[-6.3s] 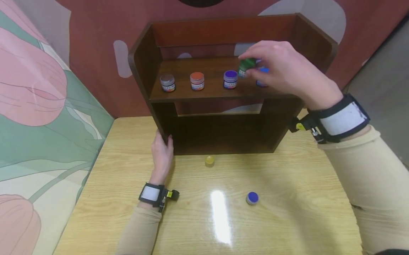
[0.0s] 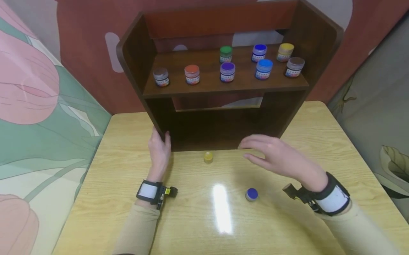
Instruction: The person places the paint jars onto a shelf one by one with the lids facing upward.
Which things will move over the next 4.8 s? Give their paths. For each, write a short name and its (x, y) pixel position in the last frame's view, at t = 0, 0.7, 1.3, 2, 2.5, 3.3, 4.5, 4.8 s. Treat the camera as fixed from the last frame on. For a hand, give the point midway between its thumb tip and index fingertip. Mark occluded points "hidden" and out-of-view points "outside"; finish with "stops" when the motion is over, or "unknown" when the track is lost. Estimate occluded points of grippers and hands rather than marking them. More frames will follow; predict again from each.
dark blue paint jar: (252, 195) (251, 194) (249, 188) (245, 175) stops
right hand: (242, 154) (247, 197) (248, 191) (244, 178) (242, 178) stops

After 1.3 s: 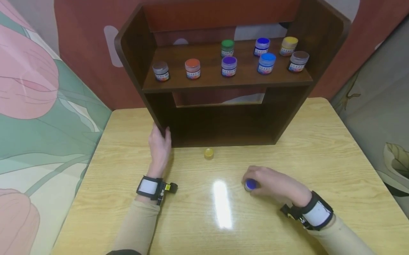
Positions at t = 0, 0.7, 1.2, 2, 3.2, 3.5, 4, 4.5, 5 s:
dark blue paint jar: (250, 185) (245, 172) (244, 172) (245, 173) (244, 173) (243, 172) (245, 163) (245, 161) (244, 155)
right hand: (249, 188) (245, 175) (243, 175) (244, 175) (244, 176) (242, 173) (244, 163) (244, 161) (244, 155)

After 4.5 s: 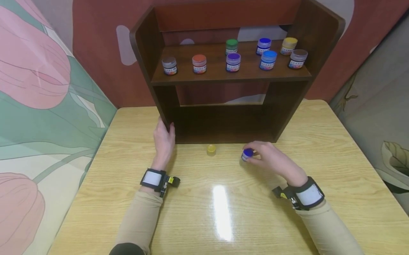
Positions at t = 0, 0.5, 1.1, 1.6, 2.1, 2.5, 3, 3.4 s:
dark blue paint jar: (247, 154) (247, 148) (244, 130) (240, 115) (234, 98) (232, 86) (227, 73) (225, 62)
right hand: (246, 156) (246, 150) (244, 133) (240, 117) (234, 98) (231, 85) (225, 71) (222, 59)

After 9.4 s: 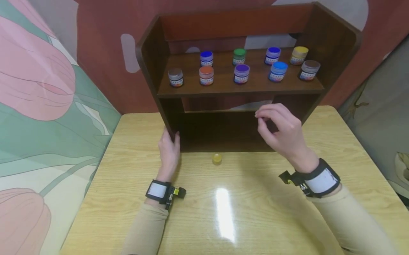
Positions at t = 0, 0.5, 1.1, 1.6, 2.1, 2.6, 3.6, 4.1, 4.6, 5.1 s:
left hand: (177, 129) (177, 130) (177, 129) (176, 129) (169, 122) (203, 136) (224, 159) stops
right hand: (261, 117) (297, 123) (304, 120) (293, 125) stops

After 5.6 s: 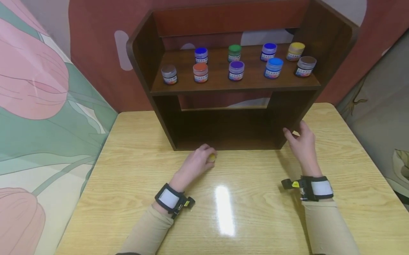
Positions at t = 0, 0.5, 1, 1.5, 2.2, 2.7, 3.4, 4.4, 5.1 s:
yellow paint jar: (212, 158) (210, 158) (209, 159) (210, 159) (213, 151) (213, 145) (212, 139) (198, 118) (193, 105)
left hand: (217, 160) (216, 161) (215, 160) (215, 161) (219, 150) (218, 146) (217, 139) (203, 117) (199, 104)

